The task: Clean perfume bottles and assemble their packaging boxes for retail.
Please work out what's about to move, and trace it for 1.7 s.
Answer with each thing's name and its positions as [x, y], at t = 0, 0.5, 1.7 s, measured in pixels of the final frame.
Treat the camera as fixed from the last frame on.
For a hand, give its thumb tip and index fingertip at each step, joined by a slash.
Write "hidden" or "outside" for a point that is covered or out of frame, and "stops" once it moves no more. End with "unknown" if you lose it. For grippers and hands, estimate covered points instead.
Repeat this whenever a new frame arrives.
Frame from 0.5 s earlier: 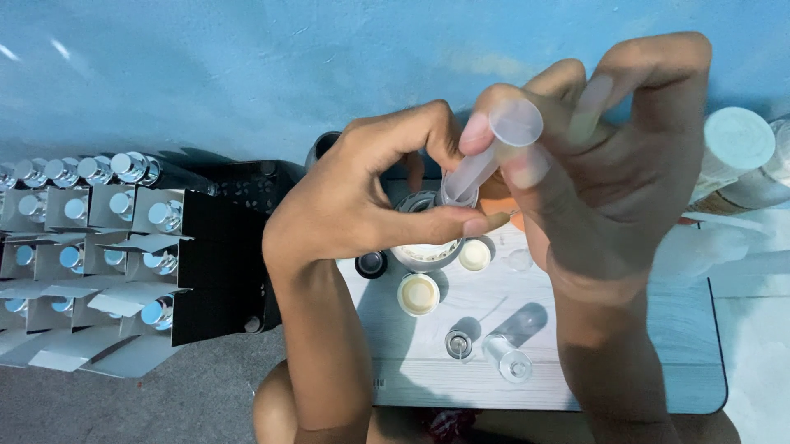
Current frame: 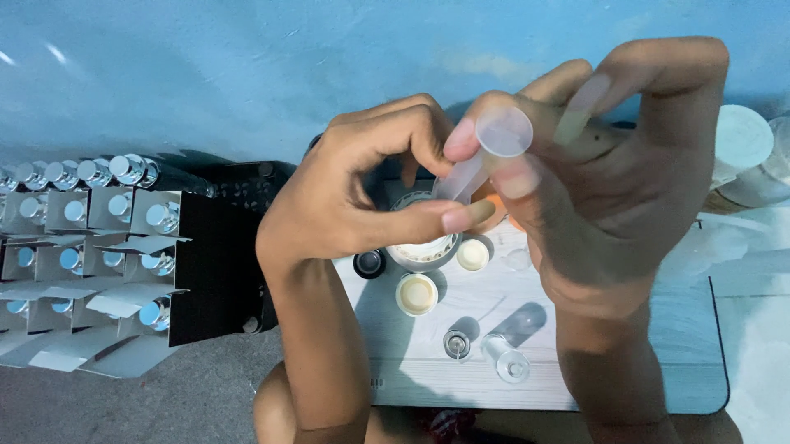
left hand: [468, 210]/[418, 190] [474, 209]/[435, 192] [468, 209]/[431, 198]
right hand: [507, 158]/[598, 107] [515, 143]/[617, 104] [510, 128]/[602, 89]

